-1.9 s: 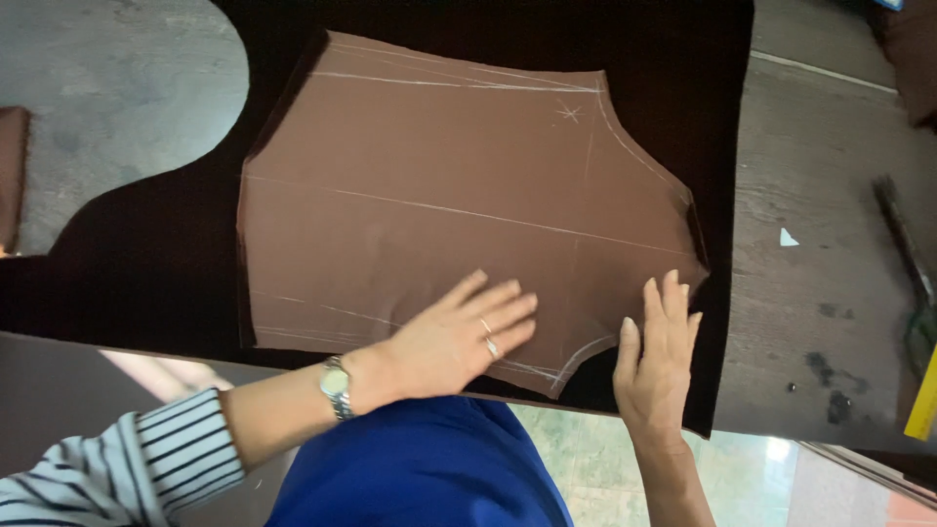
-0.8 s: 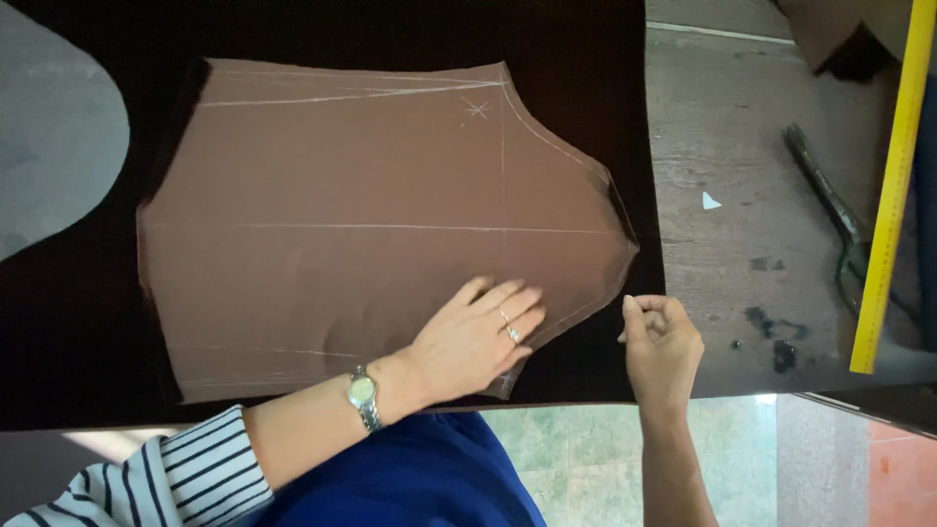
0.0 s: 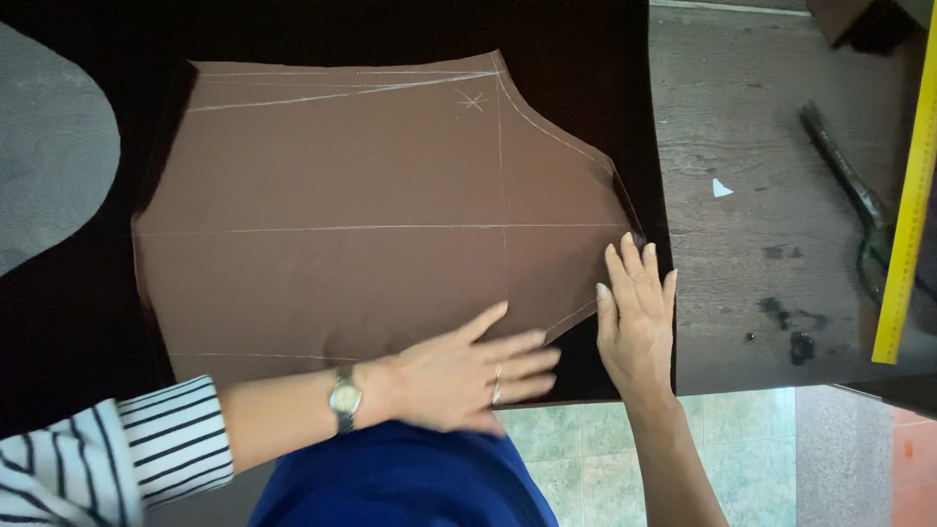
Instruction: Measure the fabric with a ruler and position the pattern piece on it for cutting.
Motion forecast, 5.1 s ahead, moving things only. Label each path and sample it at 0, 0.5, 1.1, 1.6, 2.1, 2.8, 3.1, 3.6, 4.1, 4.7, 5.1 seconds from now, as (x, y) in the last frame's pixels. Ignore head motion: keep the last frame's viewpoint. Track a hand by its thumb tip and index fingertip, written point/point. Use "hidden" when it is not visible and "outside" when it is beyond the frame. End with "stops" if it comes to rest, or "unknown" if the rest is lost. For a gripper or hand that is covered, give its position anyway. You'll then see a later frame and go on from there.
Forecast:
left hand: (506, 434)/(554, 379) (543, 296)/(564, 235) (557, 248)/(575, 195) (606, 234)/(633, 194) (594, 223)/(622, 177) (471, 258)/(461, 191) (337, 246)/(298, 185) (384, 264)/(343, 206) (385, 278)/(334, 223) (427, 314)/(398, 258) (420, 342)/(381, 280)
right hand: (603, 287)/(608, 249) (542, 323)/(570, 270) (571, 255)/(602, 213) (621, 255)/(650, 223) (600, 248)/(626, 203) (508, 241)/(528, 187) (507, 240)/(530, 191) (501, 255)/(520, 202) (483, 286)/(496, 227) (477, 295)/(479, 241) (487, 302)/(495, 246)

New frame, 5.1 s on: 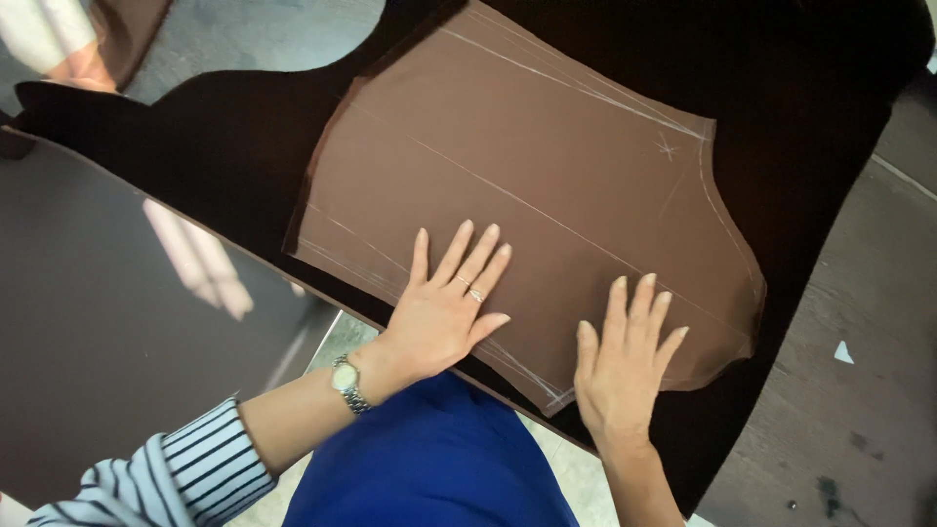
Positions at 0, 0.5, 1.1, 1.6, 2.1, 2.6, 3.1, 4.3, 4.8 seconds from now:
left hand: (514, 322)/(517, 251) (532, 422)/(569, 364) (509, 299)/(492, 231) (436, 253)/(410, 186) (538, 330)/(544, 263) (463, 263)/(444, 196) (355, 183)/(308, 125) (499, 249)/(506, 187) (590, 409)/(633, 351)
right hand: (587, 325)/(622, 282) (619, 332)/(654, 292) (546, 315)/(577, 268) (550, 311)/(582, 264) (559, 319)/(598, 274) (540, 325)/(577, 273) (554, 310)/(592, 260) (539, 437)/(530, 376) (683, 346)/(716, 302)

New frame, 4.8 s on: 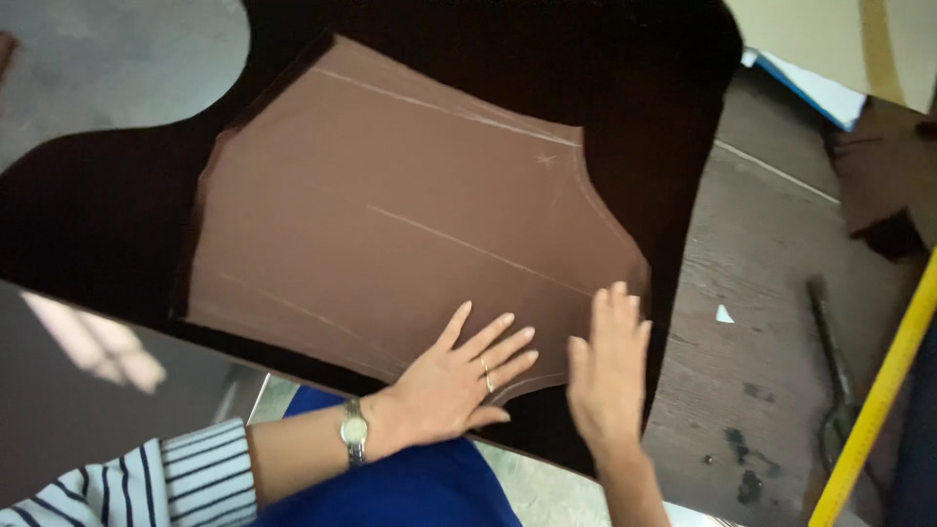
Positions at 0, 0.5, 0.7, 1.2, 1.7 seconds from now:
brown chalk-marked fabric pattern piece: (417, 224) (419, 224) (419, 228) (418, 220) (392, 211)
left hand: (508, 417)/(536, 354) (520, 432)/(558, 387) (503, 300)/(521, 242) (381, 127)/(372, 63) (226, 24)/outside
right hand: (580, 340)/(601, 295) (609, 306)/(644, 278) (550, 243)/(580, 202) (500, 157)/(530, 124) (502, 154)/(534, 123)

